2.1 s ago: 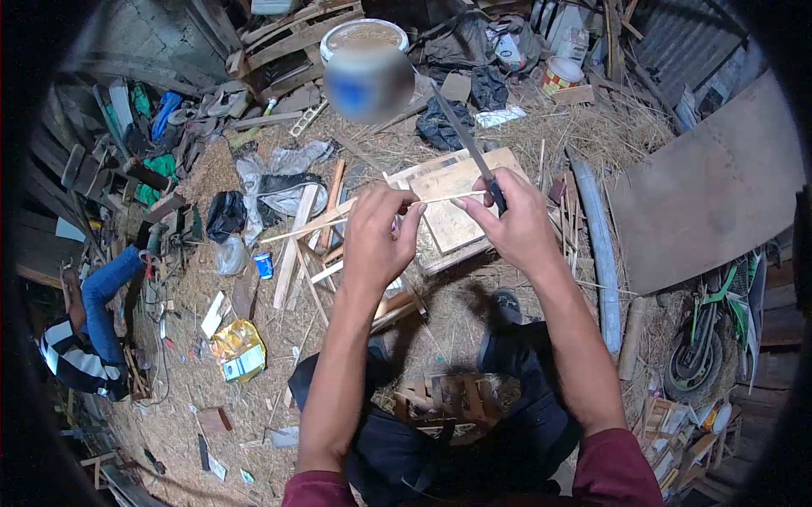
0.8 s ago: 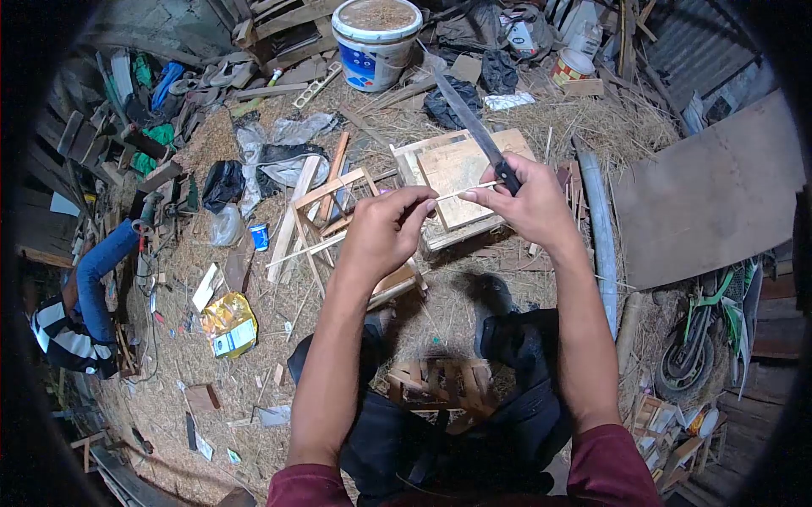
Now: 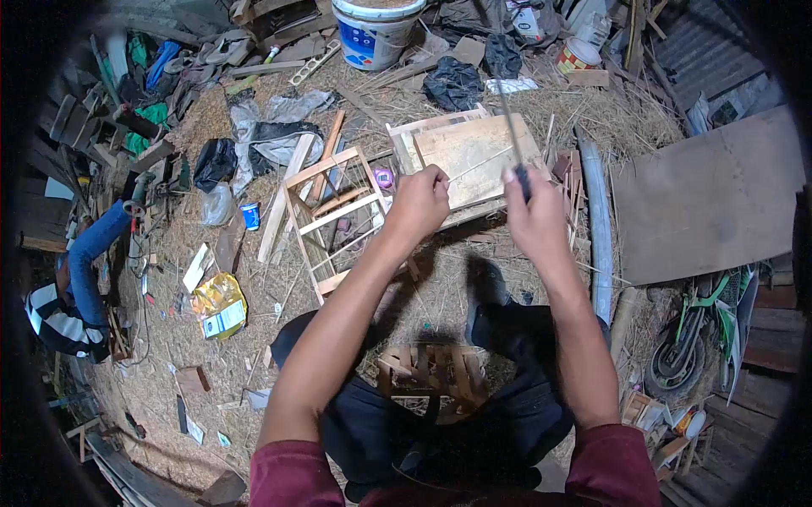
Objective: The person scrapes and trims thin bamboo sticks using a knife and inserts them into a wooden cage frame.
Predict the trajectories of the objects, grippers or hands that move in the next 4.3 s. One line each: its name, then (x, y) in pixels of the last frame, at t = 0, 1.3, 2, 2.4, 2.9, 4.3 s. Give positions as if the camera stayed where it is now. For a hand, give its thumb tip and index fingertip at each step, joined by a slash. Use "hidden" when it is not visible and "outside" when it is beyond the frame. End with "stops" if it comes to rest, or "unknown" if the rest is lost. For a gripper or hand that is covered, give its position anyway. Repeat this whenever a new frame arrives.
black-handled knife: (514, 139) (451, 198) stops
thin bamboo stick: (419, 199) (442, 211) (444, 213) (443, 210) (441, 211) (439, 216)
left hand: (445, 183)/(439, 181) (436, 210)/(435, 212) (439, 208)/(437, 212) (441, 203)/(435, 208) (437, 208)/(430, 214) (430, 218)/(426, 213)
right hand: (509, 175)/(513, 185) (457, 220)/(464, 228) (455, 227)/(462, 234) (453, 221)/(460, 227) (451, 222)/(458, 228) (452, 228)/(460, 234)

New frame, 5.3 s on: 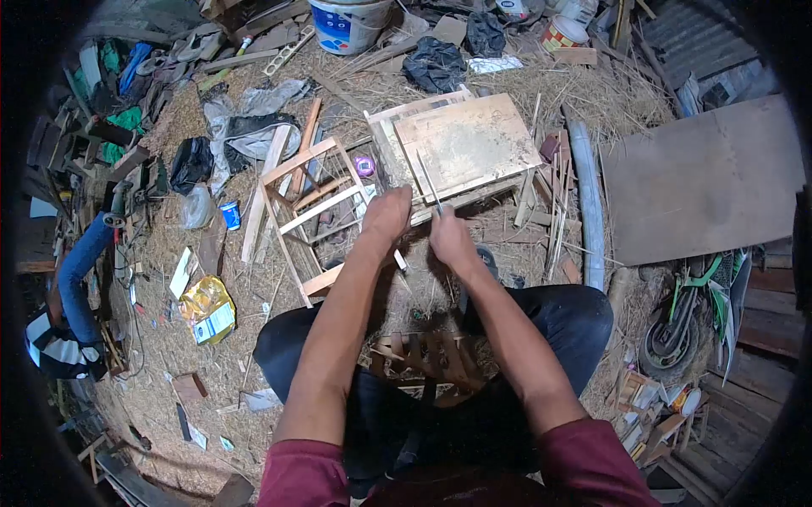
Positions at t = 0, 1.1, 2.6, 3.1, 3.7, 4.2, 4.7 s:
black-handled knife: (431, 185) (437, 197) (512, 77) (501, 87) (595, 85) (636, 108) (646, 104)
thin bamboo stick: (421, 199) (426, 204) (430, 133) (426, 137) (491, 132) (513, 146) (539, 151)
left hand: (407, 213)/(403, 198) (409, 212)/(409, 204) (417, 145)/(413, 145) (418, 145)/(425, 146) (423, 169)/(426, 161) (371, 130)/(371, 116) (464, 194)/(463, 207)
right hand: (436, 214)/(444, 218) (441, 223)/(450, 226) (491, 116)/(492, 124) (485, 140)/(489, 150) (560, 103)/(552, 112) (606, 111)/(599, 126) (613, 106)/(607, 120)

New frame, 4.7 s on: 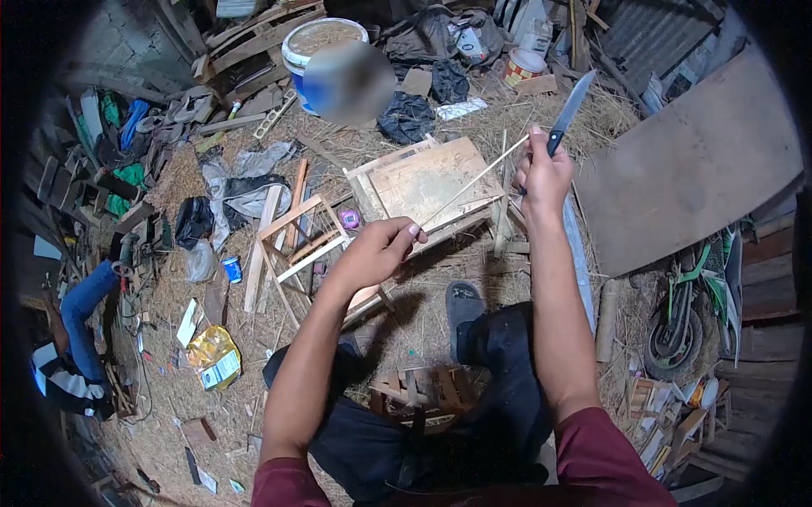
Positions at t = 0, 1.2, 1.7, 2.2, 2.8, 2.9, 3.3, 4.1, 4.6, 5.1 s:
black-handled knife: (566, 117) (463, 317) (474, 323) (458, 343) (461, 338) (462, 332) (475, 318) (453, 348) (463, 328) (482, 310)
thin bamboo stick: (473, 183) (480, 314) (478, 339) (479, 309) (484, 303) (492, 287) (470, 345) (481, 295) (483, 308) (489, 331)
left hand: (414, 228)/(418, 240) (443, 378)/(445, 386) (442, 401)/(443, 413) (448, 363)/(453, 384) (455, 362)/(454, 373) (463, 341)/(465, 351) (441, 413)/(444, 422) (455, 365)/(457, 364) (454, 366)/(455, 378) (460, 393)/(460, 411)
right hand: (536, 128)/(533, 142) (499, 354)/(481, 326) (508, 356)/(493, 328) (498, 369)/(481, 341) (501, 366)/(483, 338) (501, 366)/(482, 338) (507, 353)/(493, 322) (500, 366)/(482, 343) (501, 357)/(485, 332) (514, 347)/(502, 318)

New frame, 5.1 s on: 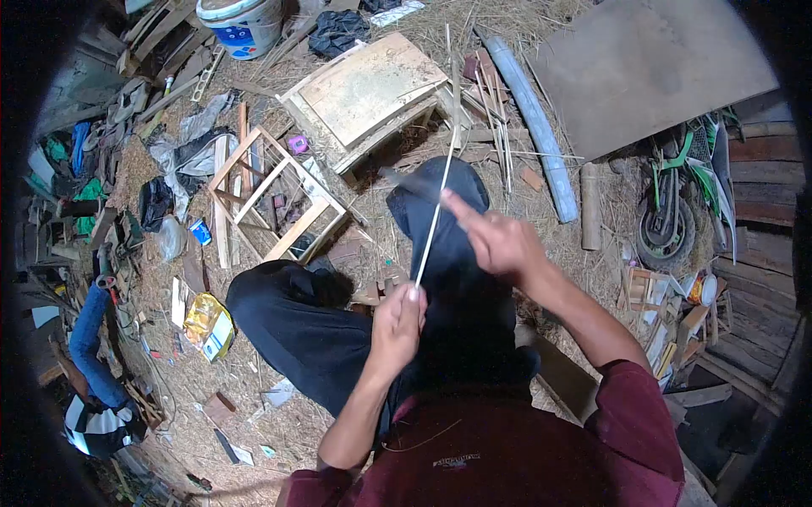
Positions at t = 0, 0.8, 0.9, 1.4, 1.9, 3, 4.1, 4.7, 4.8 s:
black-handled knife: (426, 190) (425, 215) (442, 178) (476, 168) (417, 214) (432, 213) (424, 223) (471, 153) (487, 156)
thin bamboo stick: (436, 210) (443, 212) (446, 240) (452, 179) (452, 172) (459, 179) (458, 179) (439, 272) (431, 256)
left hand: (416, 288)/(423, 311) (418, 289)/(427, 314) (425, 321)/(430, 344) (427, 248)/(439, 262) (436, 233)/(432, 236) (433, 250)/(438, 253) (430, 243)/(442, 256) (403, 346)/(414, 361) (399, 334)/(412, 351)
right hand: (475, 228)/(451, 195) (477, 243)/(449, 212) (485, 220)/(467, 182) (500, 209)/(492, 166) (468, 245)/(433, 214) (474, 240)/(447, 206) (465, 246)/(439, 214) (501, 197)/(492, 158) (504, 189)/(500, 152)

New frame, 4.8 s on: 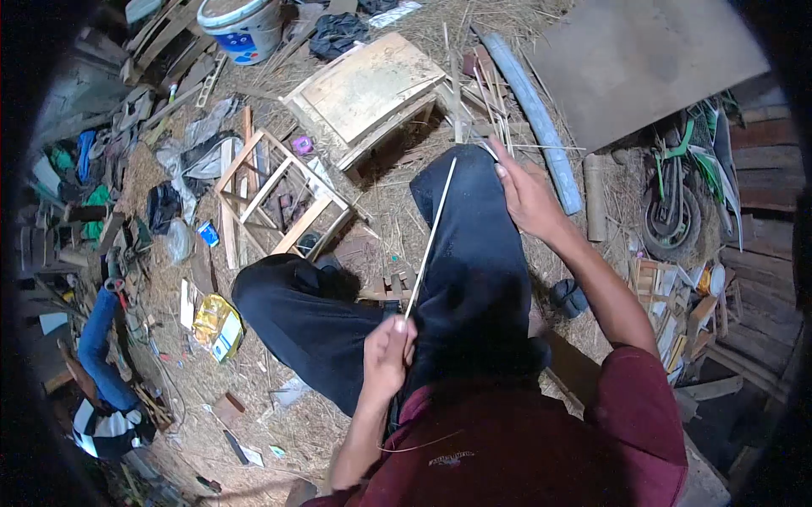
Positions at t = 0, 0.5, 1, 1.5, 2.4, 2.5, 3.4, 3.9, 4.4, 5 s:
black-handled knife: (483, 143) (428, 206) (464, 159) (451, 192) (437, 210) (438, 210) (459, 180) (443, 207) (485, 159) (431, 214)
thin bamboo stick: (431, 241) (456, 164) (434, 259) (471, 181) (476, 165) (475, 169) (461, 233) (480, 167) (438, 256) (464, 181)
left hand: (401, 319)/(415, 336) (430, 227)/(442, 245) (401, 332)/(411, 349) (445, 254)/(452, 265) (444, 220)/(453, 240) (446, 233)/(455, 255) (427, 307)/(436, 329) (455, 222)/(462, 246) (401, 331)/(409, 353) (436, 249)/(439, 264)
right hand: (502, 174)/(496, 138) (472, 232)/(442, 198) (492, 201)/(481, 159) (488, 226)/(466, 190) (478, 236)/(450, 204) (482, 231)/(456, 199) (493, 212)/(476, 175) (485, 229)/(460, 195) (501, 195)/(498, 153) (475, 233)/(446, 205)

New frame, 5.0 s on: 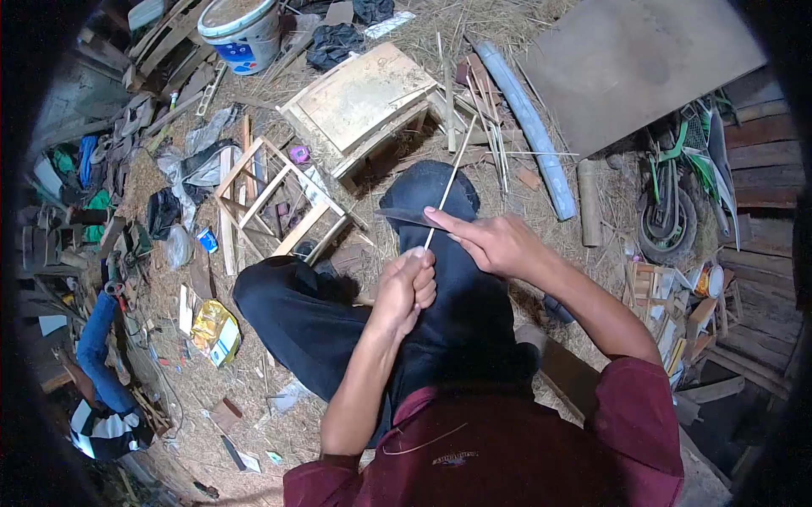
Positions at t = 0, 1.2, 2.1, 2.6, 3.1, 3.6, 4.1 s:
black-handled knife: (417, 218) (416, 204) (418, 216) (451, 153) (438, 187) (395, 236) (410, 217)
thin bamboo stick: (449, 185) (443, 165) (447, 169) (438, 247) (422, 175) (427, 182) (420, 240)
left hand: (423, 252)/(425, 266) (427, 229)/(438, 246) (423, 232)/(430, 244) (405, 319)/(412, 336) (399, 240)/(413, 249) (408, 248)/(416, 260) (395, 317)/(404, 330)
right hand: (461, 236)/(432, 209) (457, 238)/(427, 203) (462, 238)/(435, 207) (481, 190)/(467, 156) (465, 211)/(452, 171) (444, 255)/(411, 230) (449, 239)/(424, 211)

